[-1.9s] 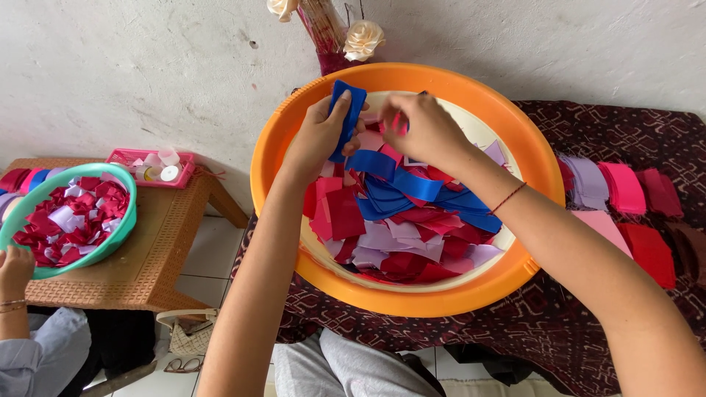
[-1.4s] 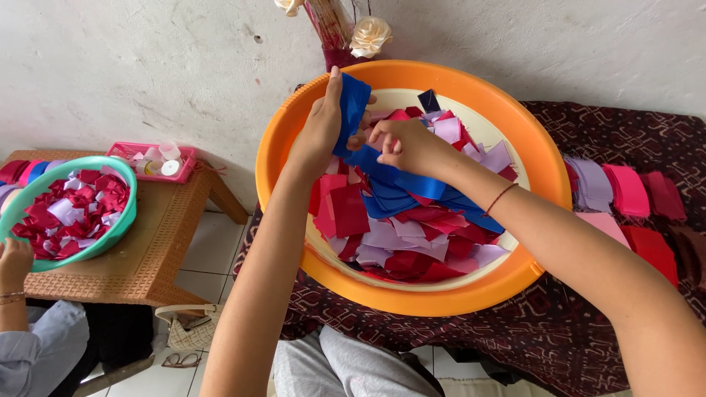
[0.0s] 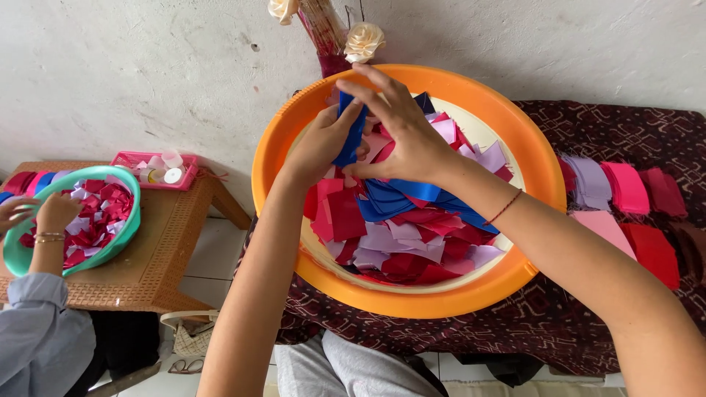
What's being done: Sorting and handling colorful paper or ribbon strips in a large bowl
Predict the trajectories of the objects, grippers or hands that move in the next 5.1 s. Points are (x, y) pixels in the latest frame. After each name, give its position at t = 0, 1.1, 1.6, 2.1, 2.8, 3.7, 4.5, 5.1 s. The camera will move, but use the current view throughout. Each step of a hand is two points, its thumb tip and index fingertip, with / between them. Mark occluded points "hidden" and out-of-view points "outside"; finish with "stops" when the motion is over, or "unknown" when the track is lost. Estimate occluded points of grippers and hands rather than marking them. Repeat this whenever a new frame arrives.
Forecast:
stack of blue ribbon pieces: (351, 127) (343, 119) (335, 112) (351, 119) (361, 116) (332, 111) (365, 127) (364, 127)
blue ribbon piece: hidden (395, 185) (389, 155) (357, 122) hidden hidden hidden hidden
blue ribbon piece: hidden hidden hidden hidden hidden (365, 202) (373, 127) (369, 137)
left hand: (362, 96)/(364, 128) (342, 88)/(363, 102) (316, 75)/(357, 96) (338, 75)/(362, 97) (359, 88)/(386, 106) (324, 77)/(352, 90) (351, 83)/(371, 106) (359, 81)/(362, 98)
right hand: (347, 172)/(340, 86) (405, 182)/(404, 179) (379, 147)/(376, 133) (365, 129)/(361, 113) (348, 161)/(372, 56) (346, 237)/(372, 203) (380, 108)/(384, 97) (373, 120)/(369, 115)

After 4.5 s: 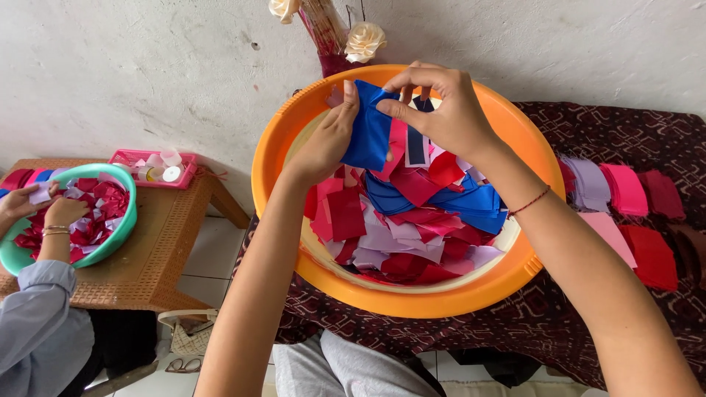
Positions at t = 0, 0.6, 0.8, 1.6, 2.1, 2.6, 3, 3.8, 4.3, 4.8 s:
stack of blue ribbon pieces: (364, 126) (364, 126) (366, 125) (358, 127) (337, 121) (329, 118) (332, 116) (363, 127) (367, 127) (359, 123)
blue ribbon piece: hidden hidden hidden hidden hidden (385, 201) (385, 165) (373, 126) hidden hidden
left hand: (350, 82)/(370, 105) (359, 80)/(362, 97) (357, 90)/(362, 95) (373, 105)/(380, 117) (339, 87)/(359, 102) (321, 79)/(345, 91) (307, 64)/(357, 93) (354, 81)/(356, 84) (378, 96)/(393, 124) (378, 99)/(376, 126)
right hand: (380, 107)/(383, 95) (373, 119)/(368, 114) (378, 98)/(380, 94) (333, 181)/(356, 62) (374, 129)/(378, 90) (372, 195)/(372, 190) (389, 138)/(382, 127) (375, 100)/(382, 94) (375, 89)/(383, 85) (342, 173)/(351, 66)

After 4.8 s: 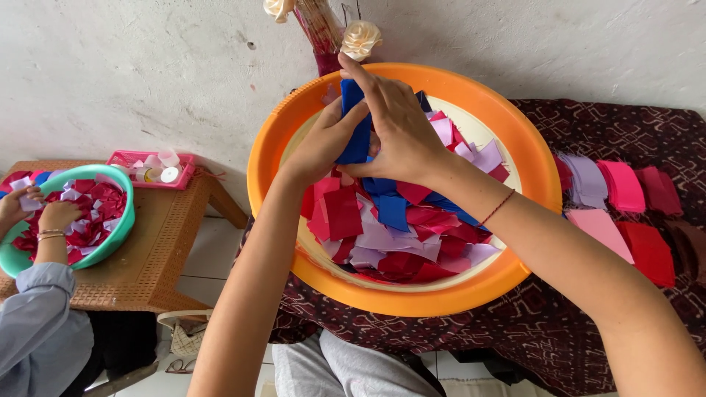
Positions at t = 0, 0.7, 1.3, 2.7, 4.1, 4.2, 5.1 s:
stack of blue ribbon pieces: (354, 122) (344, 112) (321, 109) (350, 122) (523, 62) (571, 104) (558, 226)
blue ribbon piece: (381, 184) (376, 168) (376, 102) hidden hidden hidden hidden
left hand: (372, 98)/(372, 125) (342, 71)/(369, 96) (291, 67)/(341, 85) (364, 91)/(364, 118) (357, 164)/(351, 169) (356, 161)/(352, 162) (360, 162)/(361, 165)
right hand: (338, 173)/(344, 65) (364, 138)/(376, 111) (376, 102)/(376, 86) (332, 171)/(346, 65) (527, 47)/(528, 69) (569, 100)/(560, 106) (538, 230)/(563, 222)

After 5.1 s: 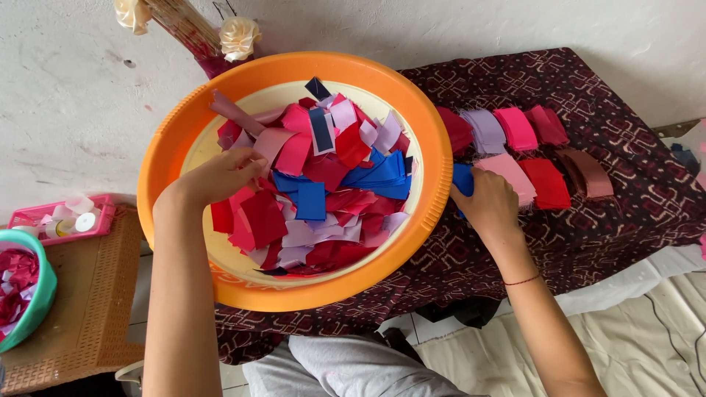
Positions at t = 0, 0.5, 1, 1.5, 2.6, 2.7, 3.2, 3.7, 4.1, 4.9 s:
stack of blue ribbon pieces: (463, 180) (461, 182) (463, 185) (447, 209) hidden hidden hidden hidden hidden hidden
stack of blue ribbon pieces: hidden hidden hidden hidden (297, 201) (292, 193) (261, 120) (190, 117) (203, 128) (198, 119)
blue ribbon piece: hidden hidden hidden hidden hidden (286, 217) (286, 217) (286, 217) (267, 182) (192, 121)
left hand: (260, 164)/(267, 166) (262, 163)/(270, 166) (262, 166)/(268, 165) (245, 134)/(254, 147) (254, 142)/(261, 147) (252, 144)/(260, 152) (205, 99)/(264, 156) (170, 88)/(200, 90) (174, 88)/(207, 91) (178, 88)/(209, 93)
right hand: (448, 188)/(469, 175) (440, 189)/(472, 146) (444, 184)/(477, 147) (303, 92)/(287, 86) (306, 212)/(281, 183) (298, 206)/(286, 187) (258, 118)/(264, 121) (266, 213)/(261, 182) (281, 159)/(266, 153) (206, 157)/(210, 141)

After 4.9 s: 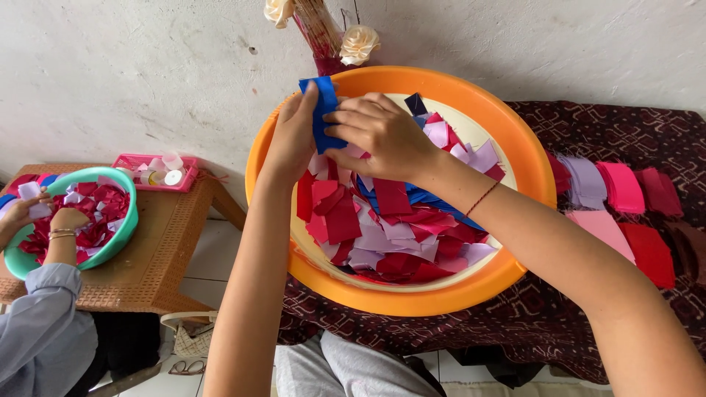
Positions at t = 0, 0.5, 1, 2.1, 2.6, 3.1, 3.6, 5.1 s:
stack of blue ribbon pieces: (324, 114) (323, 121) (322, 122) (320, 120) (323, 122) (347, 121) (328, 118) (327, 106)
blue ribbon piece: hidden (367, 194) (373, 167) (376, 134) (365, 112) (350, 119) hidden hidden
left hand: (318, 83)/(336, 92) (323, 87)/(336, 92) (324, 86)/(336, 92) (309, 92)/(332, 96) (312, 95)/(341, 107) (350, 101)/(362, 101) (324, 92)/(344, 96) (333, 88)/(341, 87)
right hand: (323, 149)/(329, 136) (376, 202)/(373, 192) (384, 173)/(380, 169) (381, 125)/(376, 93) (369, 102)/(359, 79) (350, 108)/(355, 84) (386, 177)/(387, 167) (324, 151)/(344, 83)

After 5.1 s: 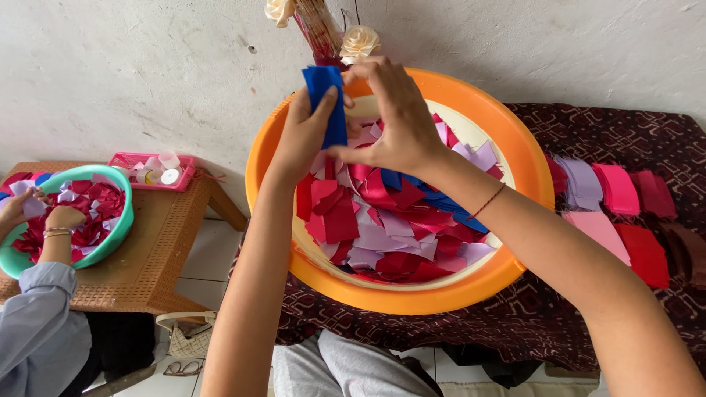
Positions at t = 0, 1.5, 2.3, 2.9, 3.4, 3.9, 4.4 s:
stack of blue ribbon pieces: (328, 107) (321, 118) (333, 119) (339, 120) (333, 120) (330, 123) (323, 123)
blue ribbon piece: hidden (393, 172) (336, 119) (342, 118) hidden hidden hidden
blue ribbon piece: hidden hidden hidden hidden (390, 175) (378, 165) (362, 103)
left hand: (334, 89)/(342, 88) (302, 83)/(333, 96) (308, 83)/(330, 93) (338, 98)/(353, 106) (333, 97)/(353, 102) (329, 93)/(351, 104) (301, 90)/(340, 103)
right hand: (325, 151)/(345, 84) (383, 163)/(382, 156) (340, 118)/(334, 86) (337, 132)/(343, 90) (341, 141)/(347, 62) (378, 157)/(369, 148) (366, 96)/(361, 80)

